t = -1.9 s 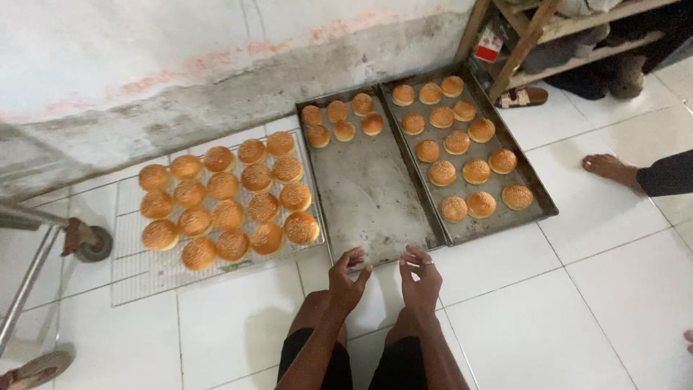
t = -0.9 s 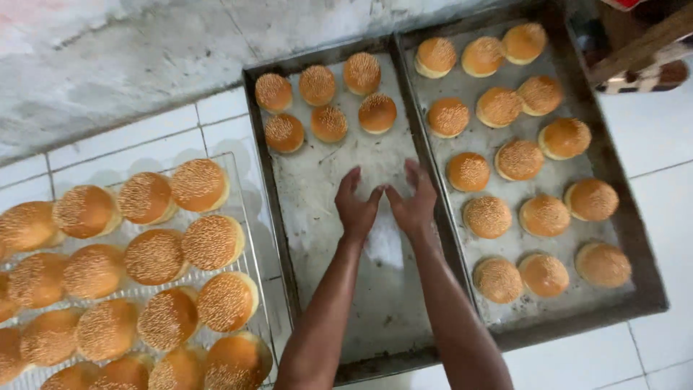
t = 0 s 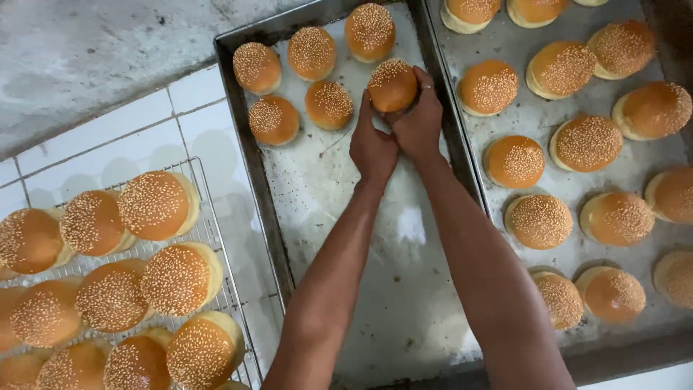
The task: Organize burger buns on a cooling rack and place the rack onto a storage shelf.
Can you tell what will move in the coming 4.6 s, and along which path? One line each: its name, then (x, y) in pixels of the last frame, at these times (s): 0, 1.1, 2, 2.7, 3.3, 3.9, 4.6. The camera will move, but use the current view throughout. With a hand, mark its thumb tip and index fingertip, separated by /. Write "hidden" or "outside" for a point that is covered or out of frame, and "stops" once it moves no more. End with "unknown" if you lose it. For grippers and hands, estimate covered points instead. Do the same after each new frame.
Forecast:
sesame burger bun: (392, 86) outside hidden outside outside outside outside
left hand: (393, 125)/(363, 88) outside unknown
right hand: (374, 104)/(412, 65) outside unknown

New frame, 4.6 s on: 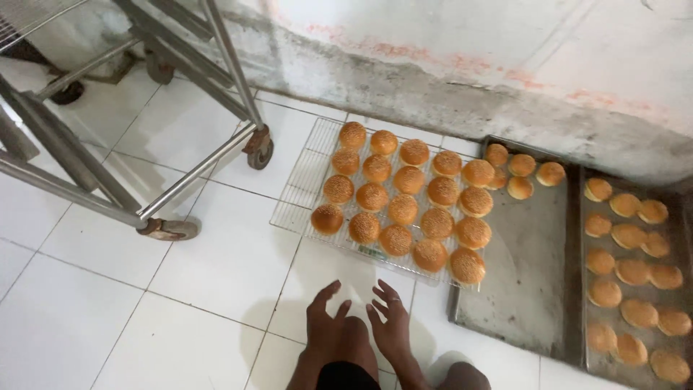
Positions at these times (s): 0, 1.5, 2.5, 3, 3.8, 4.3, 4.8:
sesame burger bun: (520, 187) (520, 187) (520, 187) (538, 201) (565, 245) (587, 292) (591, 339)
left hand: (347, 303)/(338, 283) (590, 349)/(590, 313) (563, 213)/(550, 191) (558, 210)/(545, 191) (591, 261)/(577, 231) (620, 323)/(607, 282) outside/(617, 339)
right hand: (370, 306)/(380, 282) (616, 360)/(649, 344) (549, 213)/(577, 203) (547, 208)/(568, 195) (580, 252)/(608, 242) (604, 310)/(644, 297) (619, 388)/(684, 368)

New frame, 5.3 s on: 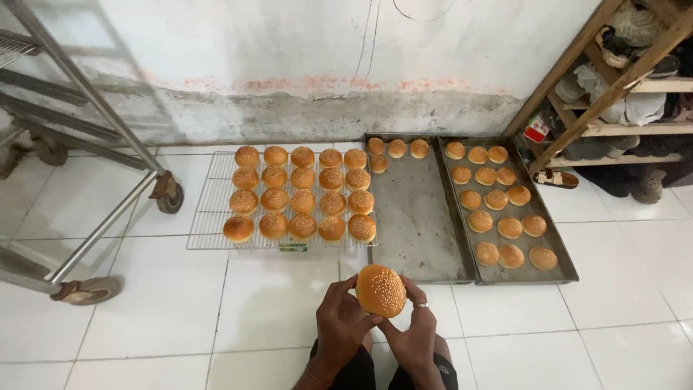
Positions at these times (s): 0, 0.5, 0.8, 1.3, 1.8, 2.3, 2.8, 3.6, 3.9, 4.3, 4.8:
sesame burger bun: (380, 290) (329, 313) (307, 319) (253, 316) (207, 260) (199, 191) (200, 160) (203, 163) (203, 164) stops
left hand: (380, 318)/(358, 276) (330, 340)/(305, 301) (312, 347)/(279, 312) (261, 343)/(223, 312) (206, 279)/(177, 256) (199, 204)/(173, 187) (201, 169)/(180, 155) (201, 167)/(185, 156) (201, 168)/(184, 157) (195, 176)/(176, 166) (198, 210)/(187, 198)
right hand: (372, 314)/(401, 279) (327, 339)/(351, 294) (306, 349)/(330, 295) (256, 345)/(272, 291) (206, 283)/(222, 240) (197, 206)/(204, 171) (196, 171)/(204, 141) (202, 171)/(204, 139) (201, 172)/(204, 141) (207, 164)/(216, 135) (269, 202)/(270, 189)

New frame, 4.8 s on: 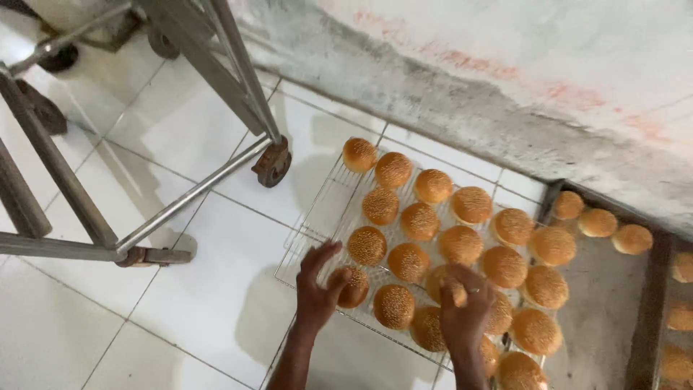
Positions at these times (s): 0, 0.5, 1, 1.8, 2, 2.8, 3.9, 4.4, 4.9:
sesame burger bun: (566, 226) (566, 226) (566, 226) (566, 226) (566, 226) (566, 226) (566, 226) (566, 256) (578, 265)
left hand: (350, 271)/(341, 245) outside/(408, 361) outside outside outside outside (565, 278)/(542, 260) (567, 273)/(546, 255) (568, 277)/(560, 260)
right hand: (443, 286)/(452, 270) outside/(495, 386) outside outside outside outside (562, 275)/(594, 259) (554, 272)/(581, 251) (564, 276)/(598, 262)

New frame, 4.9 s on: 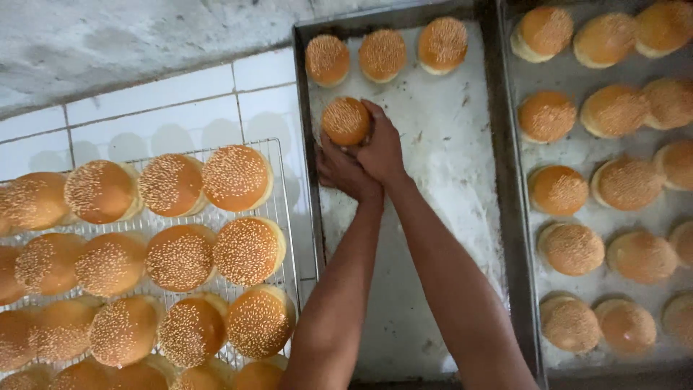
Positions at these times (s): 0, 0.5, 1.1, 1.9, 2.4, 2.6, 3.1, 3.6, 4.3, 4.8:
sesame burger bun: (345, 121) (404, 197) outside outside hidden hidden hidden outside outside outside
left hand: (349, 143)/(323, 130) (408, 219)/(371, 200) outside outside unknown
right hand: (340, 146)/(364, 100) (395, 228)/(432, 181) outside/(462, 367) outside unknown

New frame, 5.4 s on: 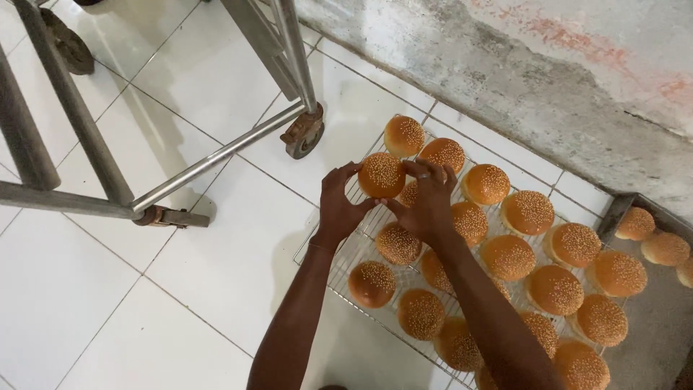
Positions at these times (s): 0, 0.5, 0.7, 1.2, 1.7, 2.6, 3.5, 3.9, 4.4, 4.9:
left hand: (381, 203)/(360, 166) (380, 198)/(360, 163) (378, 198)/(361, 164) (371, 209)/(350, 174) (381, 316)/(369, 280) outside outside outside outside (685, 378)/(682, 339)
right hand: (382, 204)/(402, 164) (377, 198)/(401, 176) (377, 199)/(400, 178) (390, 210)/(415, 179) (440, 336)/(460, 315) outside outside outside outside outside

